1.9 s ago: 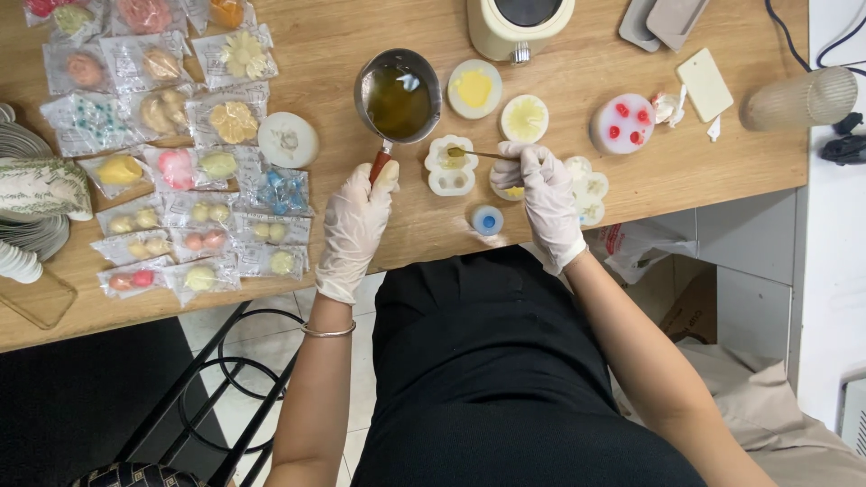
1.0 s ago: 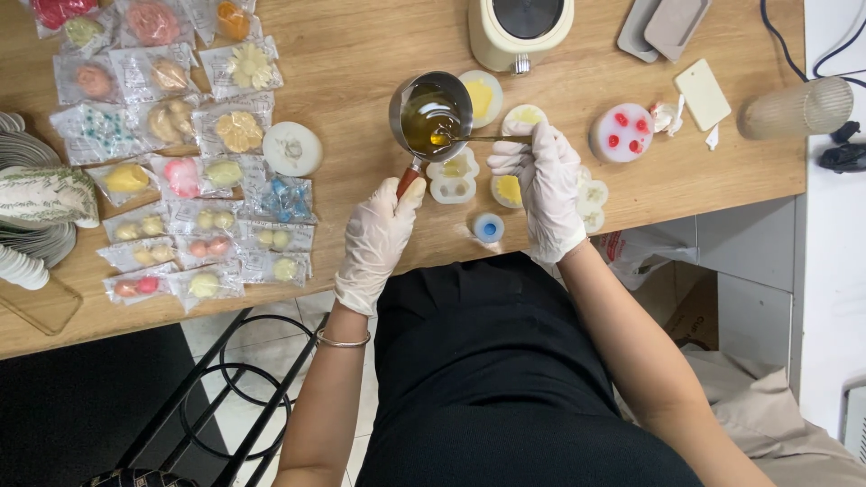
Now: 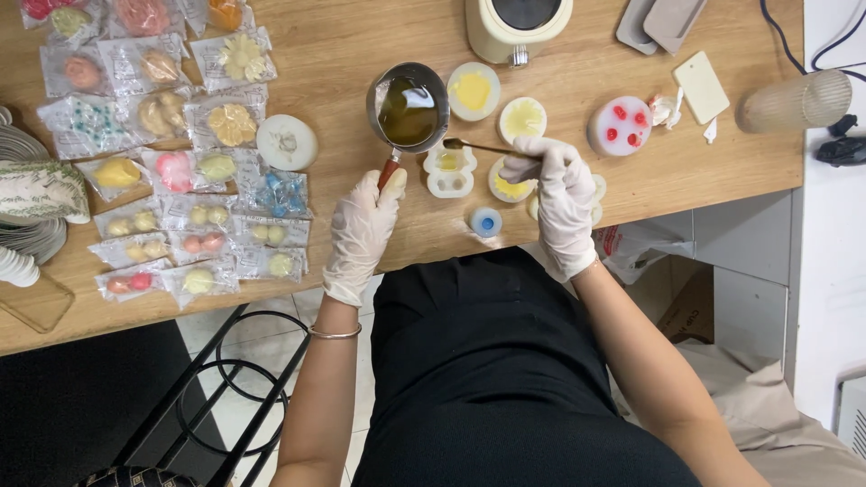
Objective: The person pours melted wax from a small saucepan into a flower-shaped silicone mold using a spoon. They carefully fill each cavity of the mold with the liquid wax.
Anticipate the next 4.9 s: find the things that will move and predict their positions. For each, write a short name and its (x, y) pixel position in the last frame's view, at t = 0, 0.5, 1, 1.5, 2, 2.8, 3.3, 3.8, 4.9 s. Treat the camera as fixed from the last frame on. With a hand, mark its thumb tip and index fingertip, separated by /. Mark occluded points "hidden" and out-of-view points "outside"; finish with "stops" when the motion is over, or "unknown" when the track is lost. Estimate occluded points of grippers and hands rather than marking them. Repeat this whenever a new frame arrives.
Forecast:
small steel saucepan with wooden handle: (407, 110) (421, 111) (401, 106) (406, 108) (430, 111) (396, 103) (417, 110) stops
small gold spoon: (489, 149) (471, 132) (490, 153) (486, 157) (473, 135) (487, 163) (478, 131) stops
right hand: (549, 149)/(522, 146) (537, 119)/(507, 123) (551, 138)/(525, 145) (526, 161)/(509, 155) (530, 122)/(501, 126) (514, 167)/(506, 166) (541, 131)/(511, 129) (552, 126)/(524, 131) (538, 131)/(511, 127)

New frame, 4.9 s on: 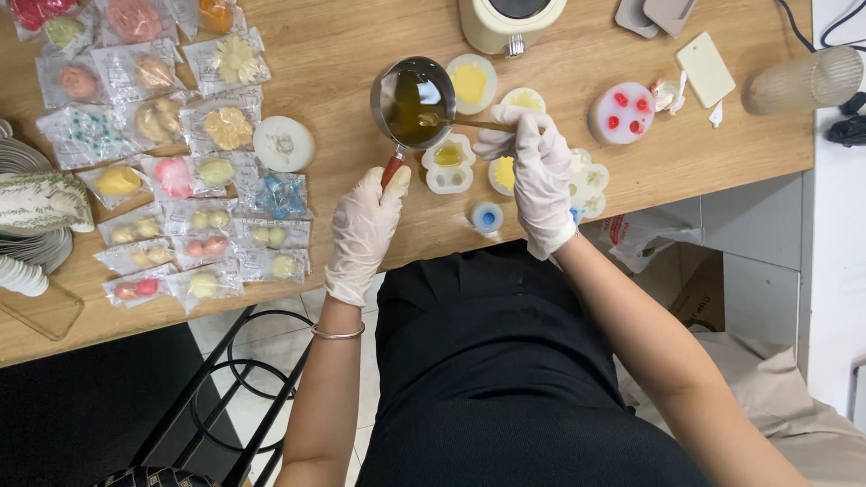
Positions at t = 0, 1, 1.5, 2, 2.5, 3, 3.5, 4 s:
small steel saucepan with wooden handle: (413, 104) (384, 102) (409, 107) (423, 104) (396, 100) (400, 104) (420, 105) (394, 99)
small gold spoon: (468, 123) (478, 154) (485, 135) (470, 129) (491, 152) (479, 149) (465, 127) (483, 150)
left hand: (407, 173)/(396, 190) (384, 168)/(380, 189) (403, 173)/(395, 191) (416, 173)/(403, 186) (395, 169)/(385, 188) (399, 173)/(389, 189) (413, 174)/(399, 189) (393, 170)/(380, 186)
right hand: (528, 120)/(501, 117) (516, 142)/(496, 145) (539, 147)/(517, 136) (541, 118)/(510, 121) (534, 144)/(514, 144) (525, 160)/(508, 152) (532, 116)/(500, 118) (547, 133)/(521, 142)

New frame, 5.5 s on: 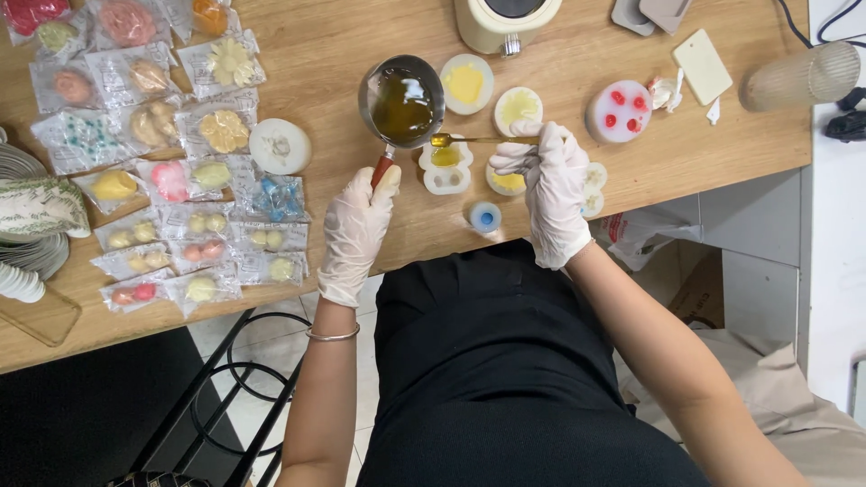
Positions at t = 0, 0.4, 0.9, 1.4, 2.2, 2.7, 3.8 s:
small steel saucepan with wooden handle: (401, 103) (392, 103) (400, 108) (414, 107) (388, 109) (397, 140) (400, 129)
small gold spoon: (480, 139) (467, 161) (472, 134) (462, 128) (473, 151) (488, 135) (484, 158)
left hand: (398, 173)/(388, 189) (390, 173)/(381, 189) (396, 177)/(385, 192) (406, 176)/(393, 190) (384, 178)/(368, 191) (402, 204)/(394, 220) (393, 193)/(378, 206)
right hand: (553, 127)/(525, 130) (495, 164)/(480, 163) (529, 140)/(506, 132) (534, 120)/(508, 124) (521, 134)/(504, 140) (559, 123)/(527, 121) (552, 158)/(523, 152)

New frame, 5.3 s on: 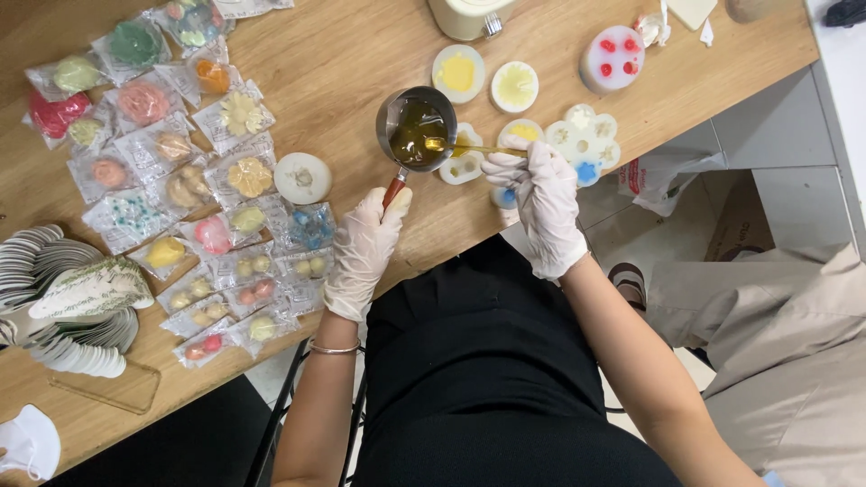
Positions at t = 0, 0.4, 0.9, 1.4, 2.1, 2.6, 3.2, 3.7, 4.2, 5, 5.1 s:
small gold spoon: (474, 147) (500, 164) (491, 149) (464, 147) (496, 165) (473, 144) (478, 135) (505, 150) (506, 147) (485, 134) (494, 137)
right hand: (541, 144)/(511, 142) (549, 157)/(526, 157) (535, 161)/(516, 149) (521, 137)/(493, 138) (527, 168)/(516, 163) (528, 143)/(502, 138) (540, 130)/(506, 130) (561, 144)/(535, 145) (548, 158)/(530, 147) (557, 129)/(523, 128) (565, 132)/(533, 131)

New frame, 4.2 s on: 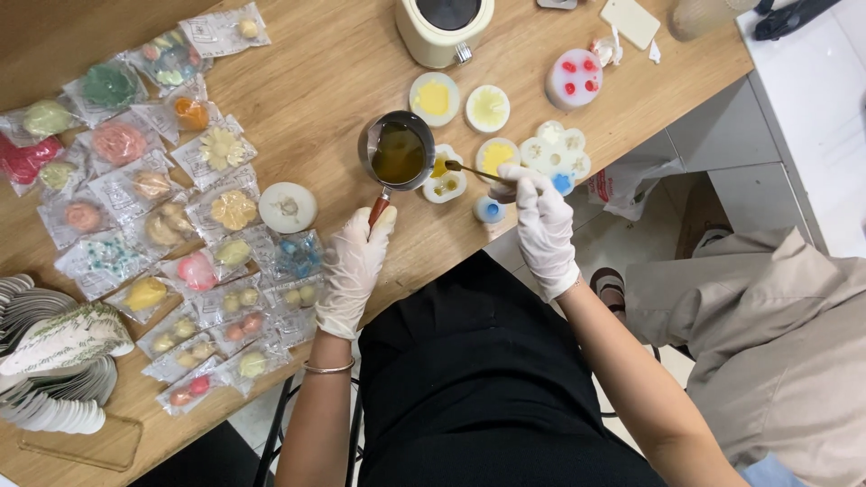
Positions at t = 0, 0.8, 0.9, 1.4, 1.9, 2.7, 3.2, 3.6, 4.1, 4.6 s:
small steel saucepan with wooden handle: (396, 152) (401, 155) (396, 155) (380, 153) (408, 158) (384, 151) (390, 154) (408, 153) (401, 154) (372, 155)
small gold spoon: (482, 173) (461, 161) (470, 164) (465, 183) (463, 168) (477, 170) (470, 178) (459, 165) (470, 162) (461, 179)
left hand: (393, 212)/(383, 227) (397, 216)/(383, 228) (393, 215)/(381, 227) (380, 214)/(371, 228) (402, 217)/(388, 232) (386, 212)/(376, 228) (388, 214)/(377, 226) (403, 214)/(389, 226) (398, 213)/(384, 223) (374, 214)/(364, 229)
right hand: (522, 181)/(504, 172) (528, 154)/(496, 153) (536, 156)/(506, 156) (494, 191)/(484, 184) (520, 166)/(493, 163) (534, 161)/(507, 162) (500, 185)/(491, 177) (513, 162)/(489, 162) (536, 157)/(506, 156) (495, 178)/(483, 177)

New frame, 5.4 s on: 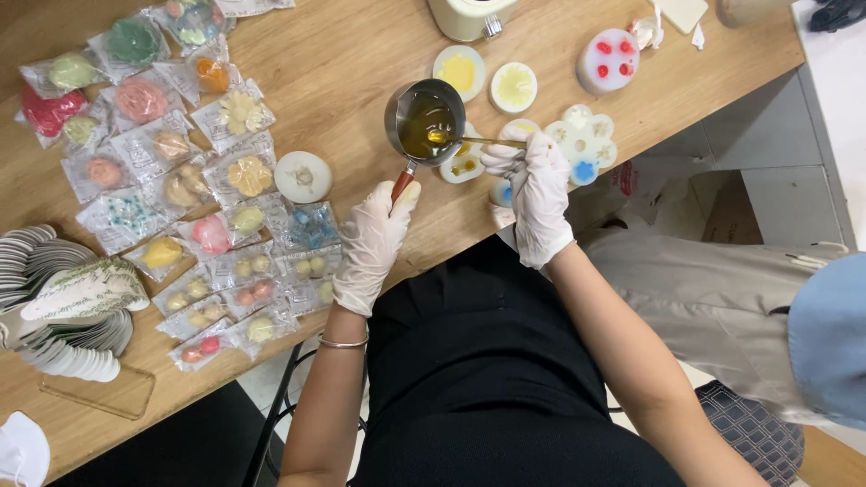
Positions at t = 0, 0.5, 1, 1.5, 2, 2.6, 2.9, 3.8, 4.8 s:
small steel saucepan with wooden handle: (425, 123) (395, 120) (405, 126) (424, 124) (392, 119) (410, 126) (428, 125) (395, 116) (432, 121)
small gold spoon: (475, 139) (497, 142) (485, 137) (469, 138) (490, 145) (482, 140) (472, 143) (486, 140) (478, 141)
left hand: (417, 189)/(401, 200) (394, 183)/(383, 199) (401, 189)/(390, 204) (416, 188)/(401, 200) (391, 182)/(380, 201) (404, 187)/(391, 204) (418, 188)/(402, 199) (393, 179)/(380, 198) (423, 183)/(408, 195)
right hand: (541, 135)/(511, 132) (553, 138)/(526, 137) (537, 147)/(514, 135) (534, 134)/(502, 133) (544, 139)/(516, 140) (526, 157)/(512, 143) (520, 147)/(497, 139) (528, 131)/(508, 134) (542, 139)/(513, 137)

